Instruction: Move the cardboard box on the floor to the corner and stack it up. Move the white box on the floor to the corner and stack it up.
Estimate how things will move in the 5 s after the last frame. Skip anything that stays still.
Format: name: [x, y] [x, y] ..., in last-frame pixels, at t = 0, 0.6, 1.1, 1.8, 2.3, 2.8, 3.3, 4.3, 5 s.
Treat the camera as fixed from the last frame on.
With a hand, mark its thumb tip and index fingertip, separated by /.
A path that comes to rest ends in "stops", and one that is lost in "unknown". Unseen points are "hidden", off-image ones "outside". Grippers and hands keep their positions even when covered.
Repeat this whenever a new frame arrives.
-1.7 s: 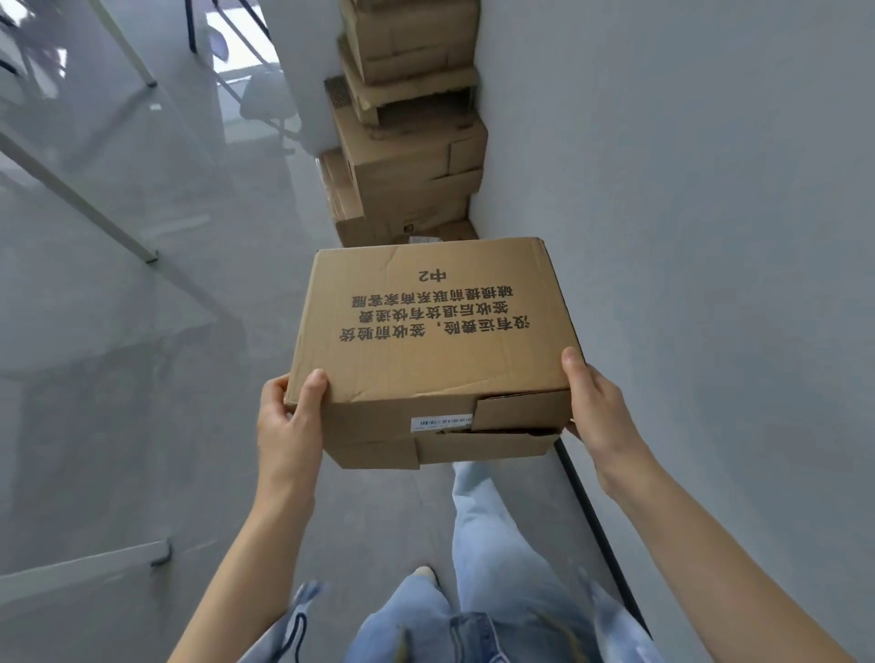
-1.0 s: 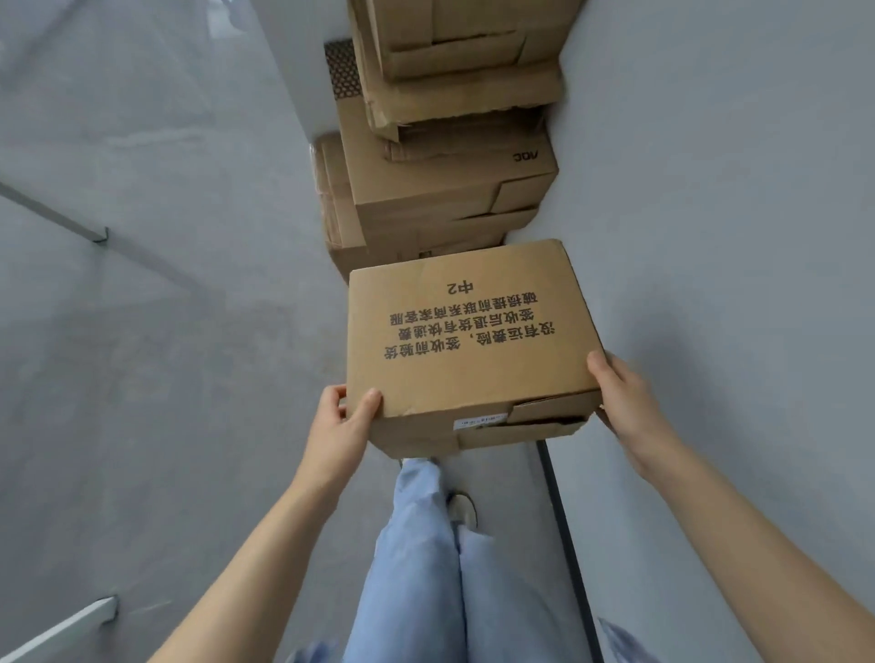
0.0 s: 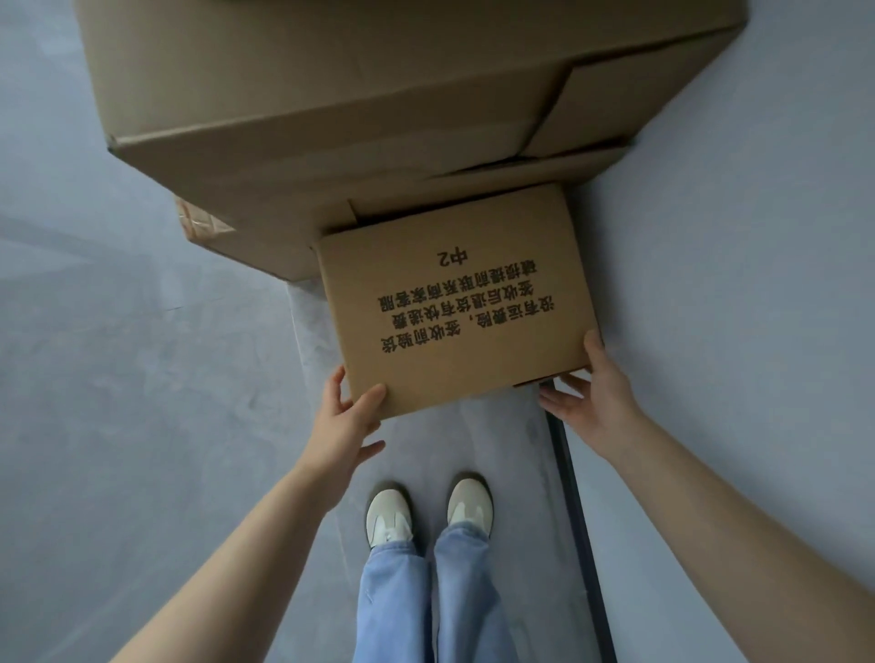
brown cardboard box with printed text: [459, 298] [496, 286] [487, 281] stops
left hand: [382, 387]/[357, 364] [419, 367]/[391, 337] [407, 405]/[403, 370] unknown
right hand: [582, 333]/[573, 348] [605, 330]/[579, 340] [742, 406]/[723, 392] unknown

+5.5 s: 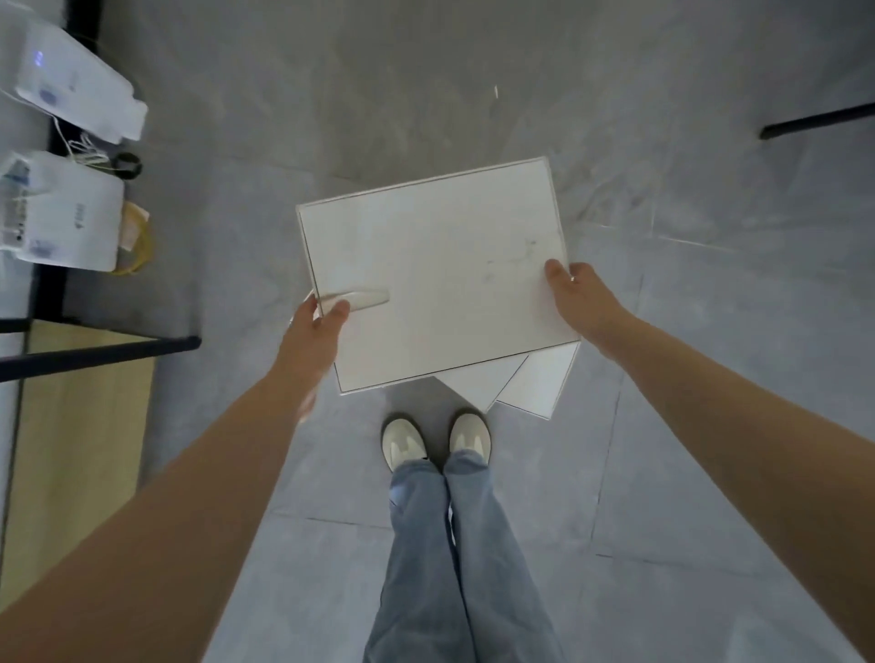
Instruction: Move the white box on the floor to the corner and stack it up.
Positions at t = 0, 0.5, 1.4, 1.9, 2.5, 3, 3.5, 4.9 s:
white box with side tape: [437, 273] [438, 283] hidden hidden hidden hidden hidden outside

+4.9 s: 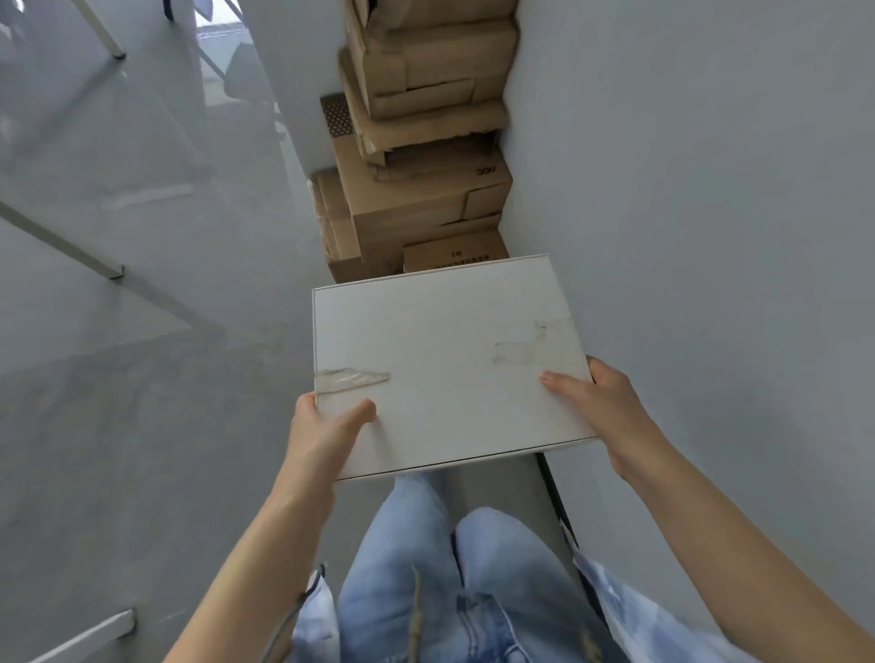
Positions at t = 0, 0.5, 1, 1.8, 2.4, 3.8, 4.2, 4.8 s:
white box with side tape: [448, 364] [461, 264] [453, 276] [465, 266] [467, 269] [467, 269] hidden hidden
left hand: [370, 406]/[345, 394] [432, 268]/[398, 267] [435, 286]/[411, 279] [447, 273]/[432, 275] [432, 265]/[415, 276] outside outside unknown
right hand: [545, 372]/[545, 361] [519, 246]/[520, 240] [509, 272]/[505, 264] [516, 264]/[513, 269] [524, 251]/[521, 253] outside outside unknown

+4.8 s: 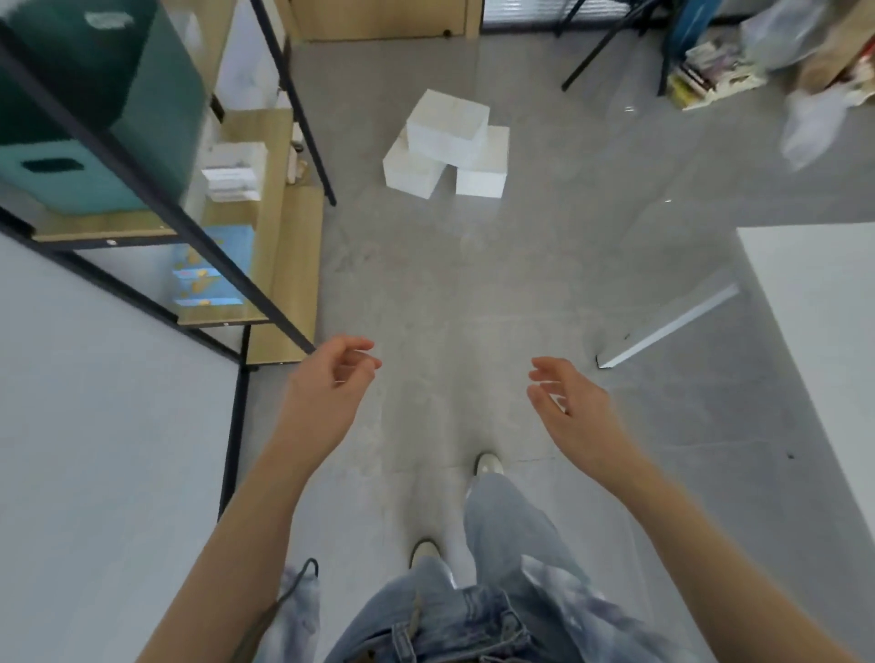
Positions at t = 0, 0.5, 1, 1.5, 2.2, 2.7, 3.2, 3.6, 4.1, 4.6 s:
white box with center tape: [447, 127] [447, 127] [447, 127] [447, 127] [448, 135] [451, 137] [452, 62] outside outside outside
left hand: [367, 363]/[375, 349] [438, 143]/[444, 132] [404, 13]/[409, 8] [418, 11]/[421, 11] [427, 99]/[416, 107] [430, 106]/[423, 112] [425, 21]/[419, 27] outside outside outside
right hand: [533, 390]/[533, 365] [524, 124]/[523, 121] [487, 22]/[489, 25] outside/[481, 5] [476, 113]/[485, 127] [471, 110]/[474, 126] [476, 31]/[483, 42] outside outside outside

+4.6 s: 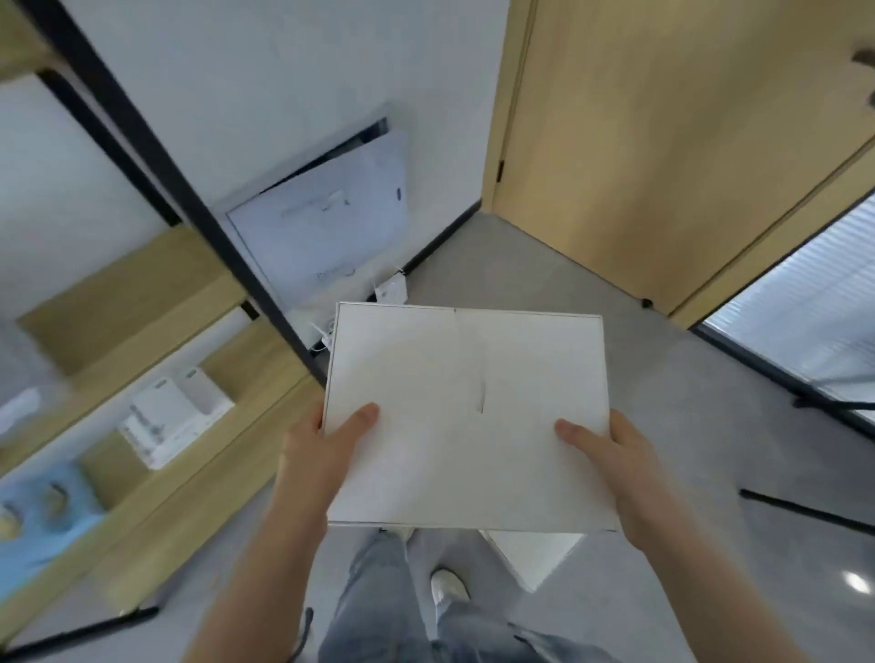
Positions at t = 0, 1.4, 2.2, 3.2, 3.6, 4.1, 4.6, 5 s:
white box with center tape: [469, 416] outside hidden hidden hidden hidden hidden hidden
right hand: [555, 424]/[564, 410] outside unknown

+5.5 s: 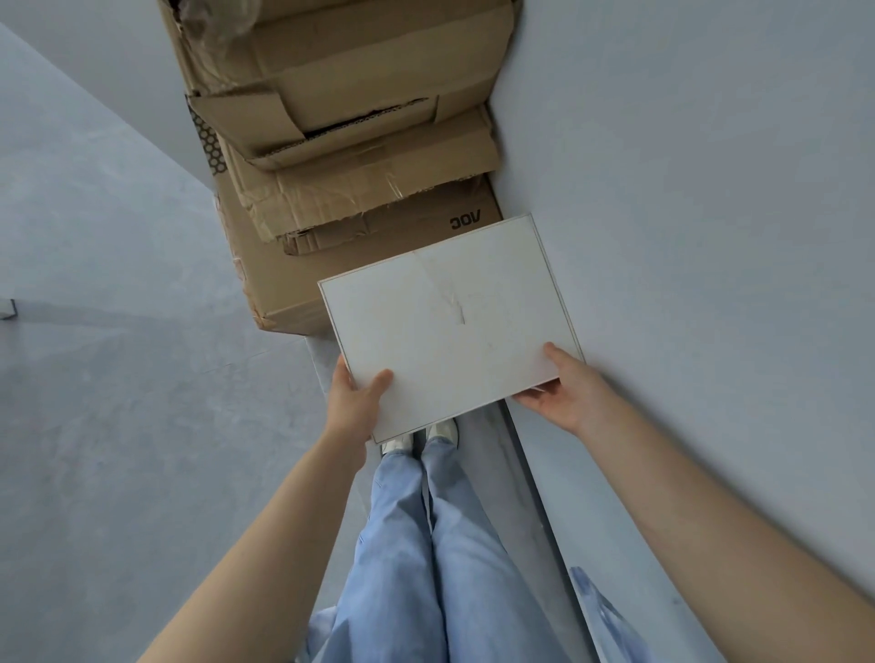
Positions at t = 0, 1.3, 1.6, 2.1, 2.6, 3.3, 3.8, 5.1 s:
left hand: [388, 373]/[367, 354] outside outside outside outside outside outside outside
right hand: [536, 348]/[529, 354] outside outside outside outside outside outside outside

